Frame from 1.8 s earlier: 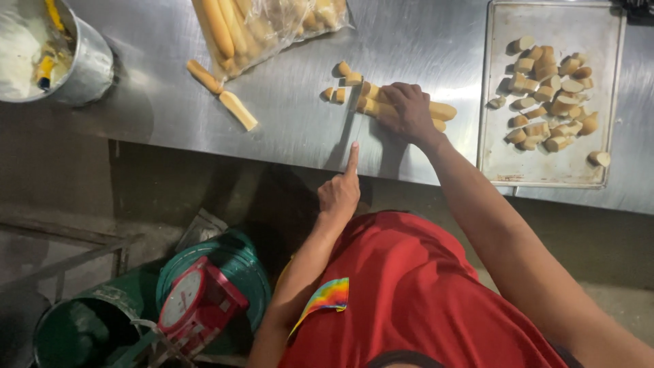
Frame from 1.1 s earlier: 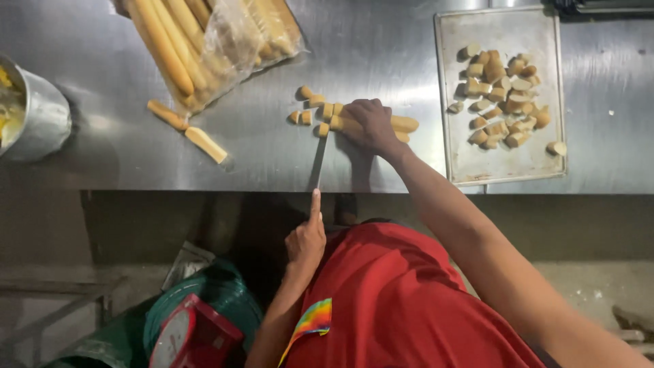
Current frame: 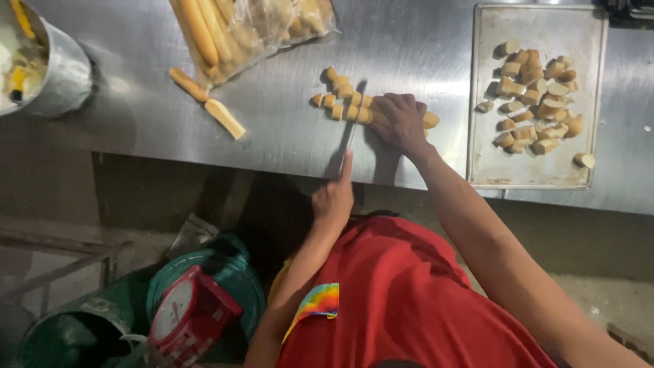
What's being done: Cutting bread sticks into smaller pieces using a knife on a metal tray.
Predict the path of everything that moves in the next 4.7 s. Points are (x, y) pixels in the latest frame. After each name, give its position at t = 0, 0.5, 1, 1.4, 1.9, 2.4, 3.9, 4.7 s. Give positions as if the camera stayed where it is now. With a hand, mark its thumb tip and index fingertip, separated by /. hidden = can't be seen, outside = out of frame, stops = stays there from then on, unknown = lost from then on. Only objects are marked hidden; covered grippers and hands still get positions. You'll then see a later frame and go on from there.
long bread knife: (353, 131) (358, 134) (345, 136) (355, 133) (348, 147) (358, 133) (352, 140) (369, 117)
left hand: (343, 184)/(345, 152) (347, 190)/(347, 159) (345, 188)/(340, 158) (345, 190)/(345, 158) (338, 204)/(339, 172) (346, 188)/(346, 156) (341, 196)/(344, 163) (361, 171)/(361, 136)
right hand: (371, 127)/(375, 98) (372, 135)/(383, 96) (371, 137)/(375, 98) (371, 131)/(376, 101) (371, 127)/(376, 99) (373, 136)/(382, 99) (375, 124)/(384, 99) (380, 131)/(388, 103)

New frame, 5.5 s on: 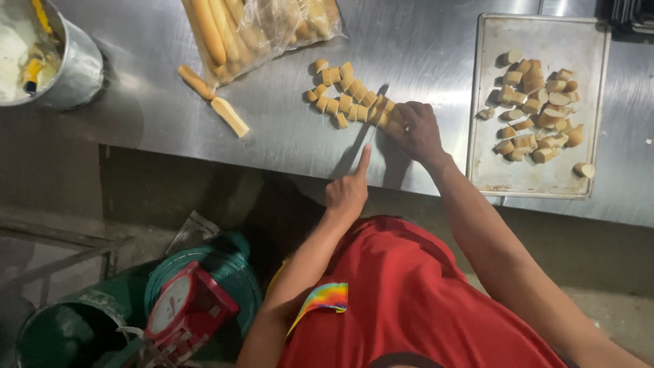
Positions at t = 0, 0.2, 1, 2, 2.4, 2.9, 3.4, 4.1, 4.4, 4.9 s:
long bread knife: (374, 127) (377, 120) (388, 116) (379, 142) (377, 141) (379, 141) (381, 146) (361, 156) (321, 123) (269, 102)
left hand: (363, 179)/(366, 145) (358, 174)/(365, 139) (368, 169)/(376, 134) (363, 193)/(366, 163) (363, 193)/(364, 163) (364, 193)/(365, 162) (362, 196)/(367, 165) (336, 207)/(343, 180) (313, 179)/(308, 148) (258, 157)/(257, 125)
right hand: (386, 129)/(397, 105) (388, 127)/(397, 103) (392, 129)/(401, 106) (392, 135)/(401, 110) (397, 144)/(413, 108) (393, 137)/(404, 108) (399, 137)/(403, 117) (397, 124)/(405, 112) (355, 134)/(374, 86) (358, 121)/(359, 97)

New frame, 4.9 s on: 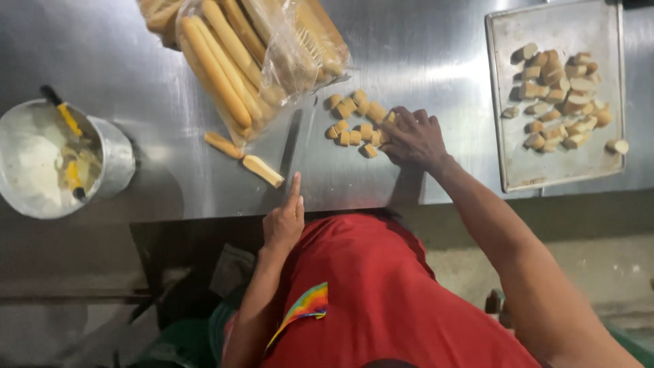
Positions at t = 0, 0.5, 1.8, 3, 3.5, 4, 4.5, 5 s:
long bread knife: (302, 149) (289, 145) (293, 154) (279, 144) (281, 149) (283, 149) (286, 147) (289, 156)
pile of cut bread pieces: (560, 98) (560, 98) (560, 98) (560, 98) (560, 98) (555, 109) (551, 113) (557, 107)
left hand: (302, 201)/(296, 173) (293, 197)/(284, 172) (294, 203)/(286, 179) (282, 192)/(276, 168) (284, 198)/(278, 172) (286, 199)/(279, 173) (288, 198)/(281, 173) (291, 202)/(286, 179)
right hand: (386, 146)/(384, 125) (450, 110)/(456, 95) (330, 156)/(328, 101) (359, 143)/(357, 122) (473, 91)/(476, 81) (516, 91)/(542, 70) (499, 98)/(527, 69) (314, 152)/(313, 102)

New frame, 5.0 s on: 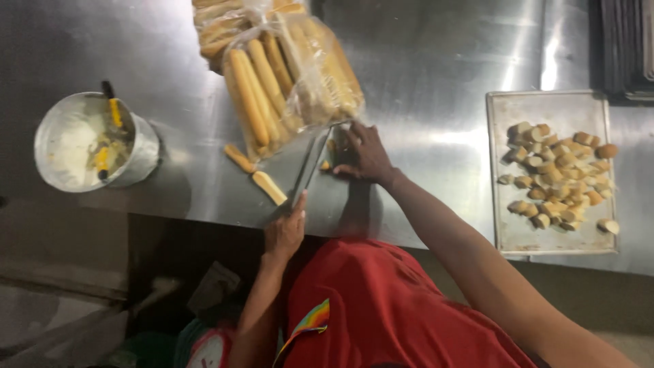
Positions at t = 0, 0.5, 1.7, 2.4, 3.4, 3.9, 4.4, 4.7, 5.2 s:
long bread knife: (312, 172) (267, 172) hidden (396, 150) (413, 199) (412, 211) (399, 219) (414, 205) (416, 192)
short brown bread stick piece: (239, 158) (239, 158) (242, 171) (365, 173) (403, 164) stops
short pale bread stick piece: (270, 188) (270, 188) (266, 179) (419, 171) (448, 195) (449, 197) (442, 192) (449, 194) (450, 193)
left hand: (304, 215)/(304, 192) (283, 208)/(267, 190) (248, 173)/(245, 166) (355, 171)/(353, 165) (397, 243)/(402, 214) (401, 258)/(403, 228) (384, 270)/(390, 242) (397, 254)/(404, 225) (403, 237)/(406, 208)
right hand: (335, 173)/(345, 129) (353, 172)/(357, 163) (285, 196)/(283, 175) (422, 175)/(429, 158) (429, 189)/(430, 181) (428, 188)/(429, 180) (424, 179)/(427, 173) (434, 184)/(436, 176) (427, 182)/(431, 179)

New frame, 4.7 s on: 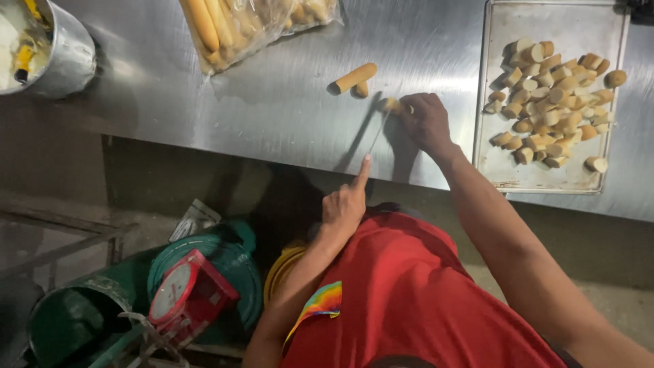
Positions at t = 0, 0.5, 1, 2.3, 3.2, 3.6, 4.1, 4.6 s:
long bread knife: (377, 136) (382, 122) (376, 141) (386, 132) (316, 141) (325, 136) (341, 127) (357, 144)
short brown bread stick piece: (355, 78) (355, 78) (355, 78) (355, 78) (355, 78) (355, 78) (370, 109) (377, 117)
left hand: (359, 190)/(365, 158) (367, 173)/(370, 140) (356, 196)/(363, 164) (362, 184)/(372, 153) (316, 198)/(306, 171) (324, 190)/(314, 162) (337, 181)/(333, 150) (344, 202)/(345, 168)
right hand: (400, 111)/(402, 101) (393, 109)/(398, 106) (404, 114)/(405, 102) (402, 115)/(407, 113) (436, 78)/(452, 76) (480, 96)/(506, 85) (372, 124)/(369, 105) (375, 125)/(374, 113)

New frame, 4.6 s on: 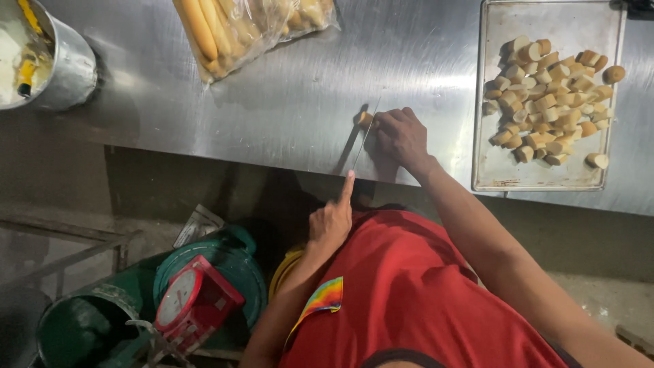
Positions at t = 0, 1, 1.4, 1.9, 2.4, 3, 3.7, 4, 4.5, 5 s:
long bread knife: (361, 148) (366, 151) (362, 160) (372, 156) (366, 158) (337, 123) (322, 122) (326, 121) (310, 132) (313, 134)
pile of cut bread pieces: (547, 100) (547, 100) (547, 100) (547, 100) (547, 100) (547, 100) (556, 114) (546, 125) (541, 119) (541, 109)
left hand: (349, 206)/(349, 173) (352, 203)/(354, 172) (344, 213)/(349, 183) (353, 206)/(358, 176) (344, 208)/(349, 182) (329, 181)/(324, 152) (317, 181)/(310, 153) (319, 178)/(313, 149) (310, 187)/(301, 159) (312, 190)/(303, 162)
right hand: (378, 129)/(377, 118) (385, 131)/(384, 123) (386, 130)/(388, 124) (393, 136)/(392, 129) (389, 130)/(394, 124) (402, 132)/(402, 113) (548, 116)/(571, 93) (577, 162)/(598, 166) (594, 99)/(615, 93) (543, 67)/(564, 46)

